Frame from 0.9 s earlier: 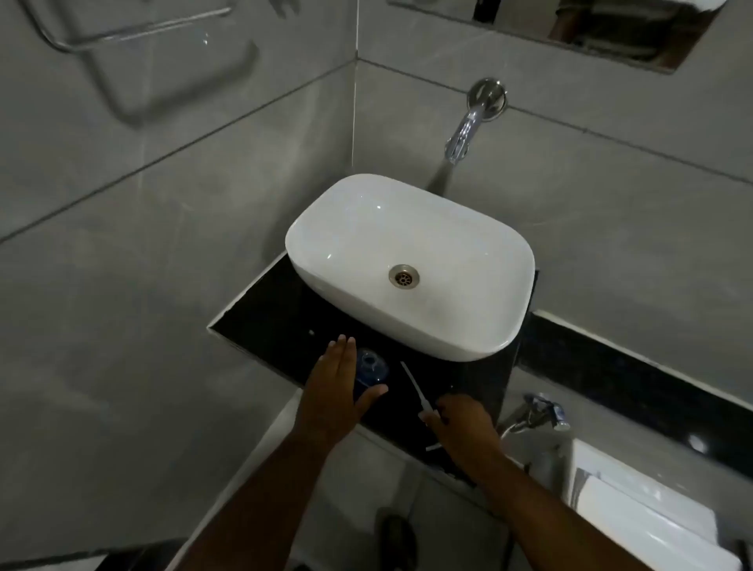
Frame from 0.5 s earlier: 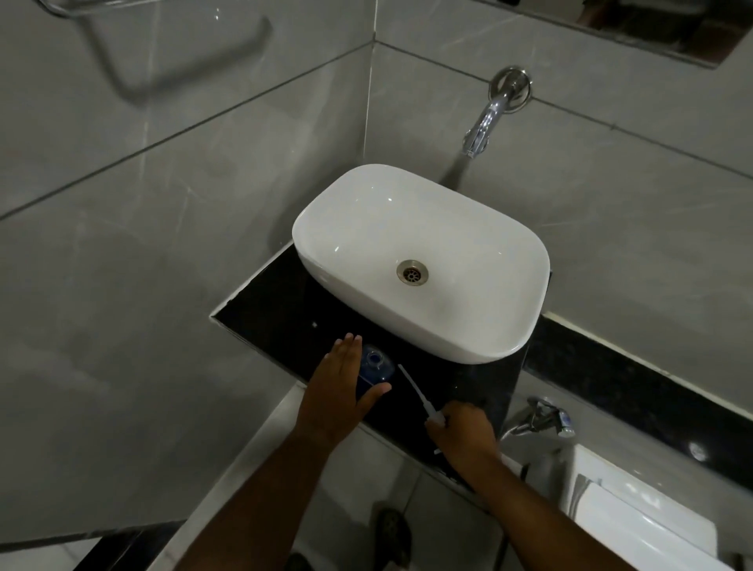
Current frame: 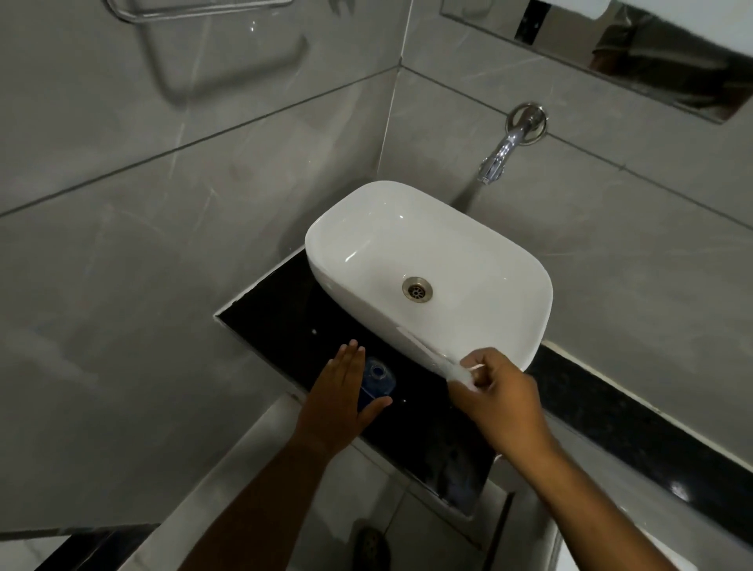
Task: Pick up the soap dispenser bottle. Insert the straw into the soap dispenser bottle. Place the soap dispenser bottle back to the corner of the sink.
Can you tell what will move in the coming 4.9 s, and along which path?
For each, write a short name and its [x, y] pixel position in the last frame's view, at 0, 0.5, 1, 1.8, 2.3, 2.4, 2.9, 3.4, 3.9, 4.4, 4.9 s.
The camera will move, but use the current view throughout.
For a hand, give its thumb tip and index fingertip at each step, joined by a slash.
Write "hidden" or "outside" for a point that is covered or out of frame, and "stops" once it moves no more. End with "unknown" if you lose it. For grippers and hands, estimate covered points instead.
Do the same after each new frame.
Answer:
white pump head with straw: [454, 370] [411, 348] [376, 367] stops
right hand: [452, 385]/[461, 377] [409, 350]/[409, 341] [372, 367]/[383, 369] [364, 365]/[387, 368] [364, 374]/[376, 364] [374, 381]/[374, 368] [371, 367]/[387, 372] [361, 379]/[382, 365] [373, 376]/[378, 369] [376, 375]/[384, 372] [379, 368]/[379, 366]

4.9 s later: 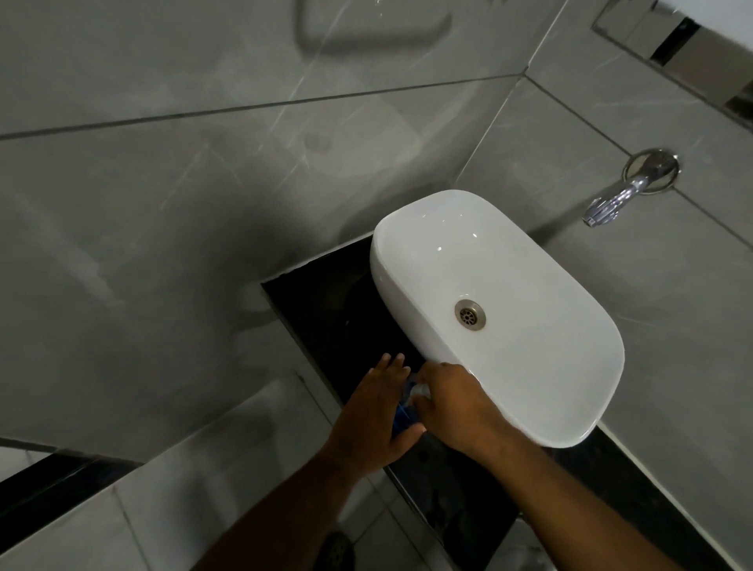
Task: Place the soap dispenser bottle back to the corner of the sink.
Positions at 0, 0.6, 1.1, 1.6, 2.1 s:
blue soap dispenser bottle: [405, 413] [411, 406] [411, 406] [409, 405] [379, 382]
white pump head with straw: [419, 391] [427, 392] [426, 392] [430, 390] [403, 364]
left hand: [421, 421]/[406, 365] [427, 420]/[406, 360] [428, 423]/[405, 361] [432, 422]/[406, 358] [405, 404]/[392, 361]
right hand: [420, 392]/[419, 389] [443, 425]/[423, 357] [431, 391]/[425, 365] [429, 407]/[422, 385] [403, 386]/[395, 373]

